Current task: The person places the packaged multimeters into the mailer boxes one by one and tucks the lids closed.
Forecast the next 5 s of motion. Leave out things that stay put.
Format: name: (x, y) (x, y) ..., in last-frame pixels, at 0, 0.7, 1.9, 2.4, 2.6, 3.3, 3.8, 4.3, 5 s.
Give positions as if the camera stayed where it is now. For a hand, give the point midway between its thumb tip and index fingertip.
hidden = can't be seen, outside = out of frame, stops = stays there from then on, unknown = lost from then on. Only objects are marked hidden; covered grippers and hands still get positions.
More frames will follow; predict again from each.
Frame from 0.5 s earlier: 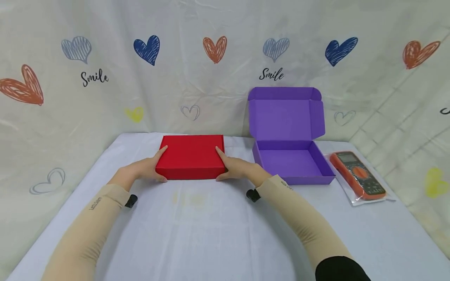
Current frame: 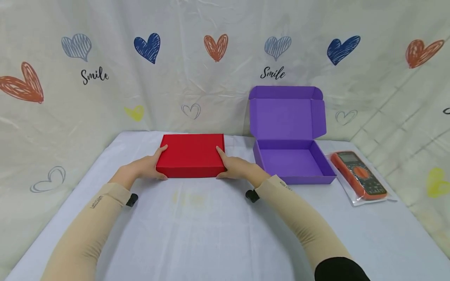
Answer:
left hand: (172, 161) (171, 160) (174, 147) (193, 131) (207, 132) (243, 135) (260, 143) (271, 152) (277, 164)
right hand: (222, 162) (221, 162) (224, 161) (250, 146) (265, 140) (315, 129) (343, 132) (362, 143) (360, 157)

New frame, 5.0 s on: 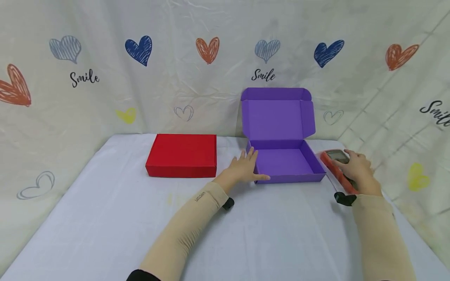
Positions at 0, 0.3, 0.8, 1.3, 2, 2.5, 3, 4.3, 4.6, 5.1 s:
orange multimeter in plastic bag: (344, 173) (344, 172) (343, 171) (343, 170) (348, 166) (349, 159) (346, 153) (305, 149) (297, 151) (285, 154)
right hand: (347, 154) (345, 158) (343, 160) (343, 157) (349, 152) (350, 145) (346, 139) (300, 145) (292, 150) (281, 155)

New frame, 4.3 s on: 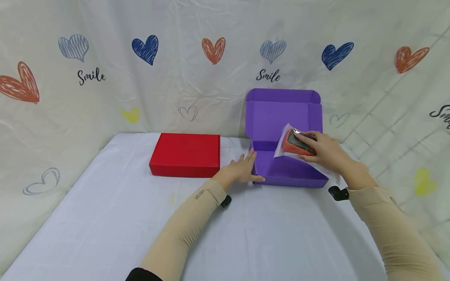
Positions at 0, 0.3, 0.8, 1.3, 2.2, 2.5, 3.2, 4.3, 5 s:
orange multimeter in plastic bag: (309, 151) (301, 153) (289, 157) (285, 158) (281, 160) stops
right hand: (305, 147) (297, 152) (285, 157) (281, 159) (276, 161) stops

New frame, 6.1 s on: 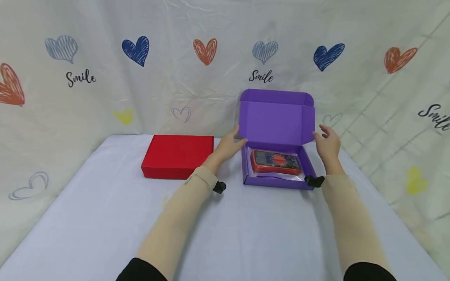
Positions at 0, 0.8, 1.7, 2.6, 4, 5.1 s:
purple mailer box: (277, 147) (277, 147) (279, 148) (281, 149) (283, 151) (283, 155)
left hand: (249, 131) (251, 129) (253, 131) (254, 137) (254, 141) (253, 143)
right hand: (325, 127) (320, 129) (318, 134) (319, 142) (315, 144) (314, 147)

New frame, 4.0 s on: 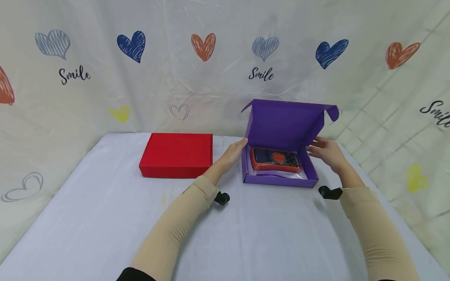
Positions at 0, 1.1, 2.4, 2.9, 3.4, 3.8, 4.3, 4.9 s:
purple mailer box: (283, 148) (283, 153) (283, 155) (283, 156) (283, 157) (283, 159) (282, 160) (276, 159)
right hand: (315, 141) (314, 145) (322, 146) (324, 145) (335, 135) (331, 136) (328, 142) (319, 146)

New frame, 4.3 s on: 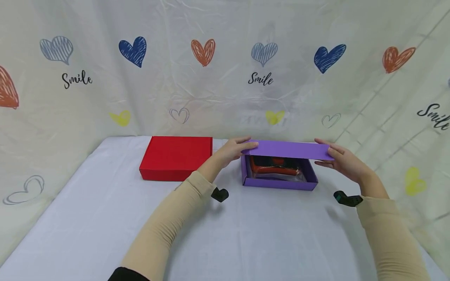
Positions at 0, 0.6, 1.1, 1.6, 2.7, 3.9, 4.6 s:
purple mailer box: (281, 163) (276, 162) (270, 160) (268, 159) stops
left hand: (260, 141) (255, 145) (249, 147) (246, 152) (246, 164) (239, 174) (235, 185)
right hand: (327, 145) (318, 150) (310, 153) (306, 155) (301, 165) stops

